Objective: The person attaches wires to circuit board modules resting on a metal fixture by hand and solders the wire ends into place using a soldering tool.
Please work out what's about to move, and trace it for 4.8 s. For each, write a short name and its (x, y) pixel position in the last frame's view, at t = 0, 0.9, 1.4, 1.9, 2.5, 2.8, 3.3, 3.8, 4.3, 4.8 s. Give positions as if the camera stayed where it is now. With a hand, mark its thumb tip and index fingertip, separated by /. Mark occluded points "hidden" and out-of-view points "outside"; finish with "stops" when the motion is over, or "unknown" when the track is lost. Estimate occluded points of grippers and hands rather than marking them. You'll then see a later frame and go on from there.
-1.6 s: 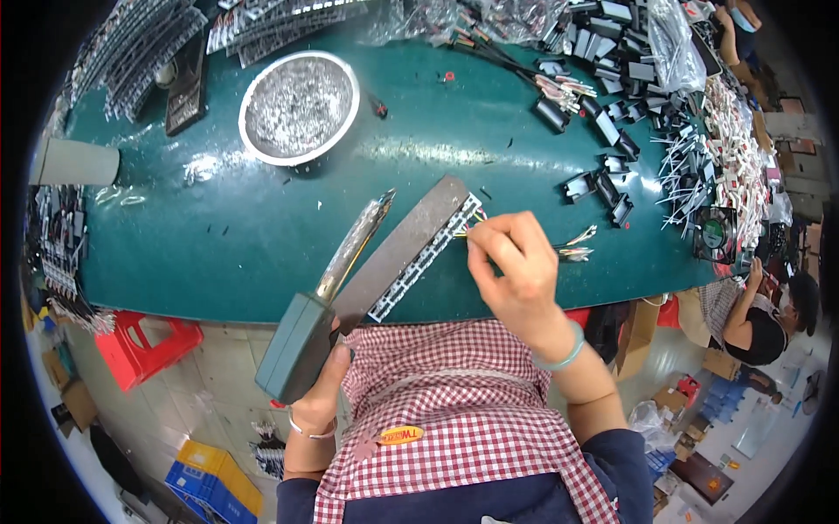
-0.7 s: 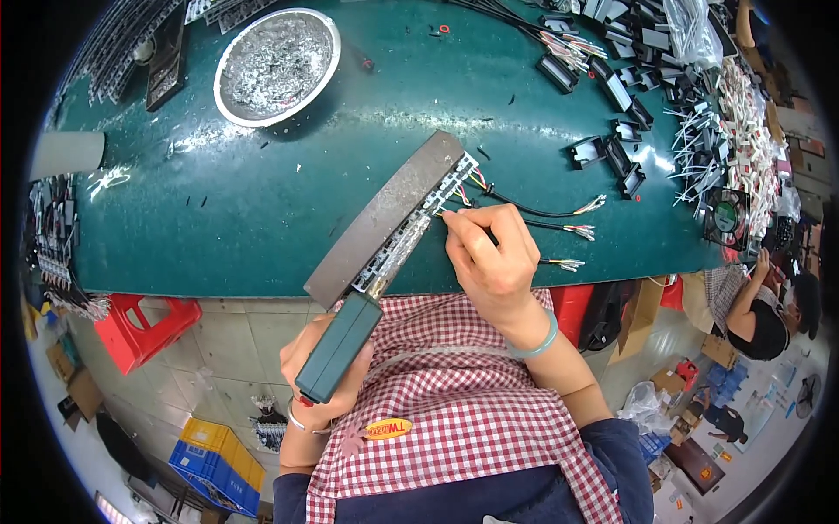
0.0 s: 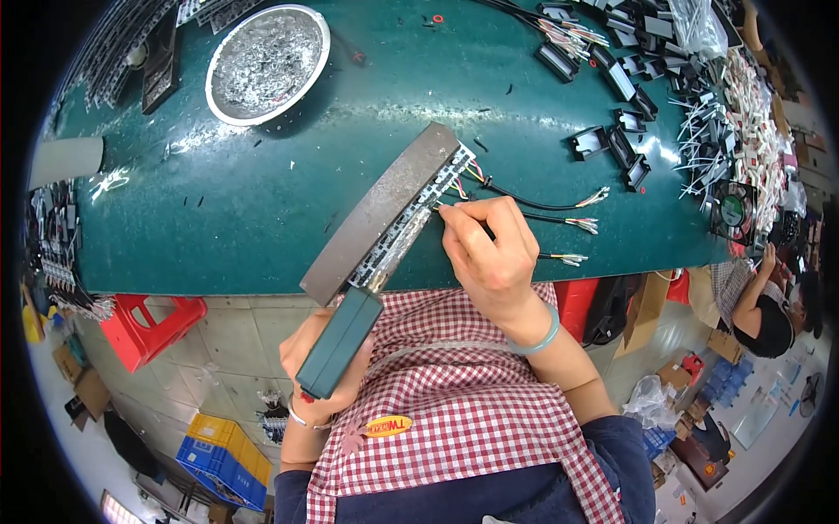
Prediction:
green soldering gun: (359, 304) (345, 312) (357, 300) (362, 297) (348, 309) (367, 296) (352, 299) (364, 295) (353, 301) (172, 259)
left hand: (364, 341)/(355, 325) (359, 347)/(344, 324) (364, 339)/(352, 316) (367, 336)/(358, 318) (358, 345)/(344, 324) (370, 338)/(359, 317) (361, 341)/(349, 319) (369, 338)/(357, 316) (365, 340)/(352, 320) (219, 293)/(183, 268)

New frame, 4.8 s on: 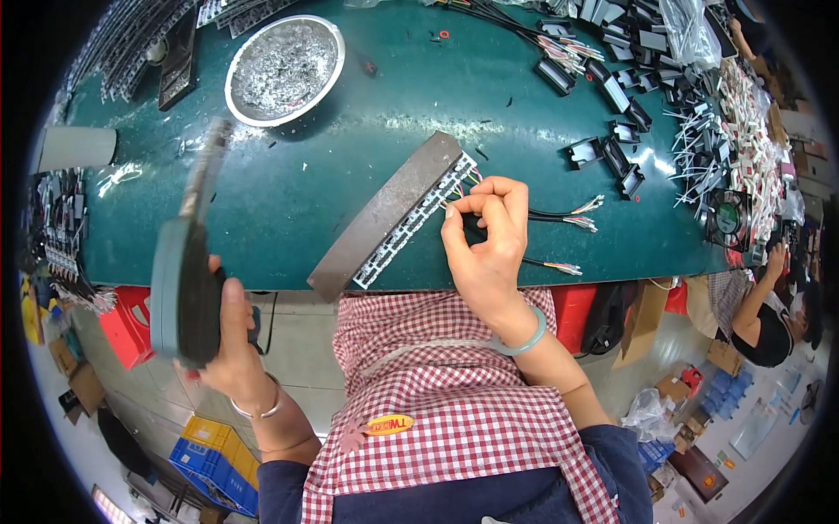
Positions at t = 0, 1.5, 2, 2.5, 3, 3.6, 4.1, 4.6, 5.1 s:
green soldering gun: (184, 249) (366, 298) (330, 314) (333, 312) (342, 310) (366, 306) (367, 307) (268, 341) (350, 294)
left hand: (227, 284)/(194, 259) (370, 338)/(357, 322) (353, 350)/(339, 333) (353, 346)/(339, 332) (359, 347)/(347, 330) (368, 343)/(357, 326) (366, 344)/(357, 333) (276, 333)/(256, 314) (355, 334)/(338, 312)

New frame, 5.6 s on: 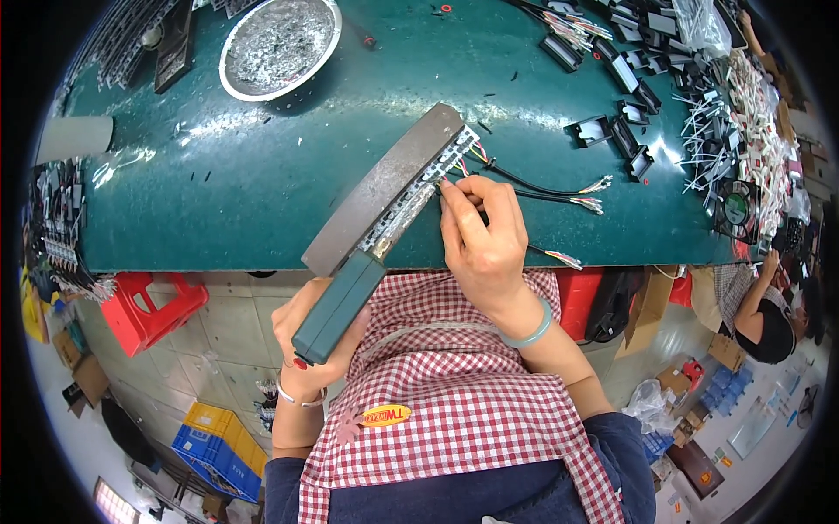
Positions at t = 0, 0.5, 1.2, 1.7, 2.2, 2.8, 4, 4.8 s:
green soldering gun: (362, 269) (183, 318) (224, 251) (236, 272) (246, 278) (238, 293) (330, 293) (357, 290)
black cable with colored wire ends: hidden hidden hidden outside (489, 49) (485, 192) (533, 251) (534, 251)
left hand: (362, 311)/(349, 290) (184, 334)/(191, 296) (268, 285)/(237, 255) (275, 303)/(250, 275) (290, 314)/(258, 284) (283, 326)/(248, 292) (348, 335)/(333, 316) (357, 333)/(348, 313)
right hand: (448, 204)/(450, 187) (448, 203)/(449, 185) (494, 17)/(504, 8) outside (460, 72)/(474, 39) (462, 192)/(460, 147) (444, 214)/(438, 205) (445, 214)/(440, 205)

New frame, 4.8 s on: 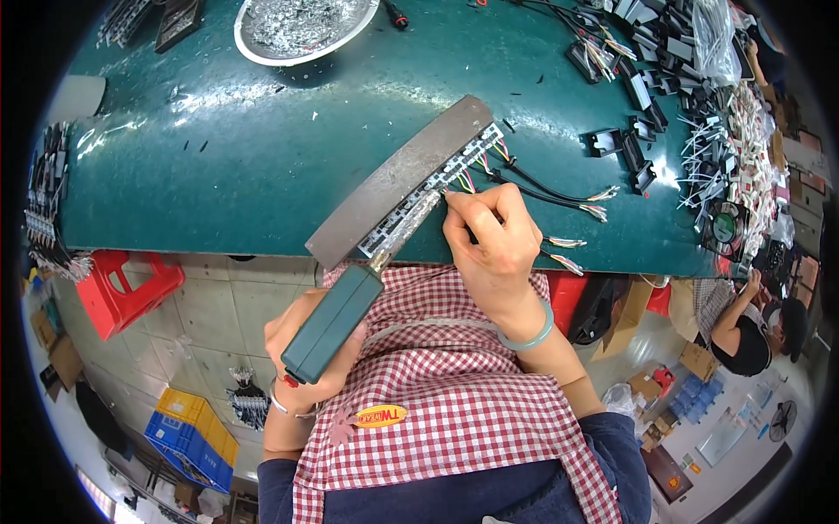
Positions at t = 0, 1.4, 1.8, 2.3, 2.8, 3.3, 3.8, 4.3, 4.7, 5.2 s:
green soldering gun: (359, 280) (362, 283) (352, 297) (349, 296) (355, 291) (362, 287) (358, 301) (349, 300) (365, 287) (328, 298)
left hand: (356, 326)/(348, 305) (357, 326)/(343, 310) (357, 330)/(341, 314) (349, 337)/(337, 318) (351, 336)/(340, 311) (358, 329)/(343, 311) (358, 332)/(343, 313) (354, 336)/(339, 318) (363, 330)/(348, 306) (336, 328)/(321, 314)

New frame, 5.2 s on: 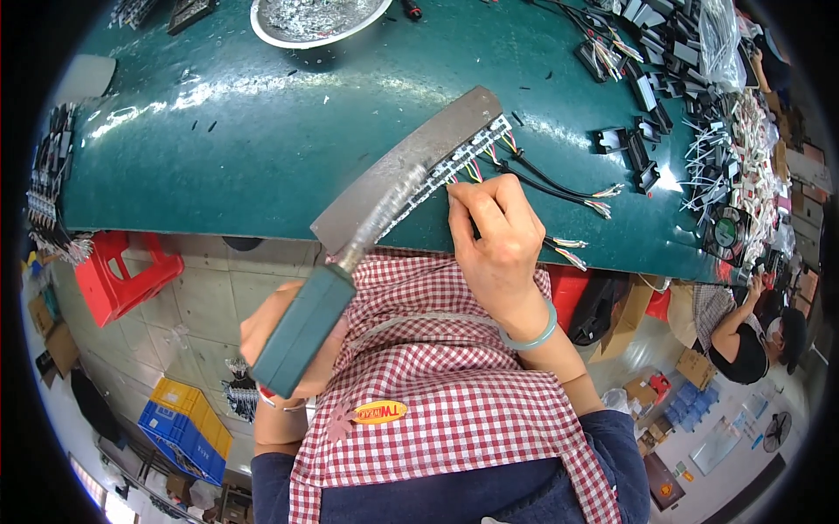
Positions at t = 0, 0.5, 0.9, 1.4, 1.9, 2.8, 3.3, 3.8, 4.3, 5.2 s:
green soldering gun: (329, 284) (317, 263) (354, 276) (358, 276) (269, 297) (224, 261) (257, 267) (334, 300) (344, 297) (346, 300)
black cable with colored wire ends: (548, 245) (546, 245) (544, 243) (544, 242) (547, 240) (530, 237) stops
black cable with colored wire ends: hidden hidden hidden hidden hidden outside (540, 103) (542, 249) (539, 250) (534, 249)
left hand: (336, 315)/(322, 301) (329, 318)/(312, 294) (351, 324)/(341, 302) (351, 321)/(341, 306) (304, 315)/(276, 290) (264, 288)/(232, 258) (292, 296)/(254, 264) (348, 336)/(329, 314) (348, 340)/(334, 320) (348, 339)/(333, 322)
right hand: (458, 200)/(460, 189) (458, 200)/(461, 193) (458, 200)/(460, 191) (456, 201)/(459, 190) (460, 196)/(464, 187) (524, 5)/outside (513, 82)/(508, 69) (448, 213)/(446, 204) (448, 213)/(443, 202) (438, 225)/(436, 214)

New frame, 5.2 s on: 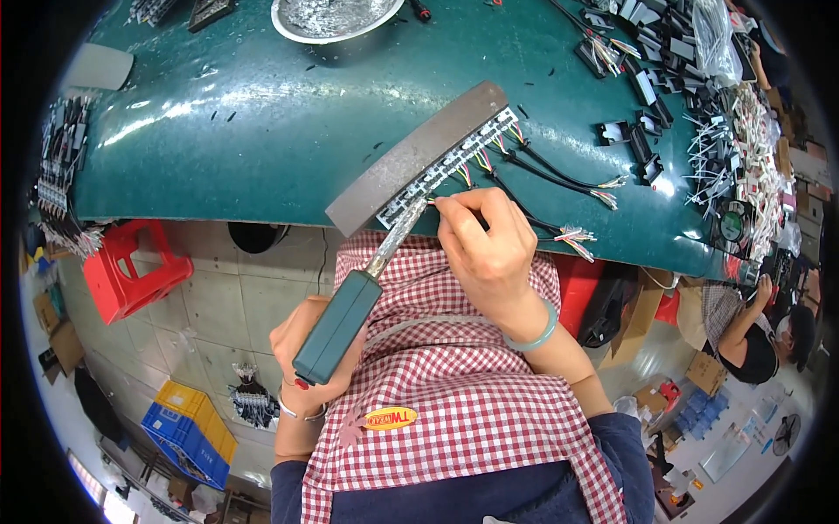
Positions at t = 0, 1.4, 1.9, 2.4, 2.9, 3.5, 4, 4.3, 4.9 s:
green soldering gun: (358, 288) (320, 300) (324, 295) (337, 291) (356, 283) (349, 281) (326, 297) (341, 286) (344, 281)
left hand: (359, 327)/(345, 310) (339, 329)/(325, 312) (343, 328)/(327, 308) (346, 324)/(335, 303) (353, 320)/(349, 302) (345, 319)/(337, 306) (338, 325)/(322, 304) (342, 319)/(333, 298) (345, 317)/(336, 300)
right hand: (449, 216)/(447, 203) (448, 202)/(459, 198) (449, 203)/(455, 190) (451, 198)/(460, 190) (454, 199)/(463, 199) stops

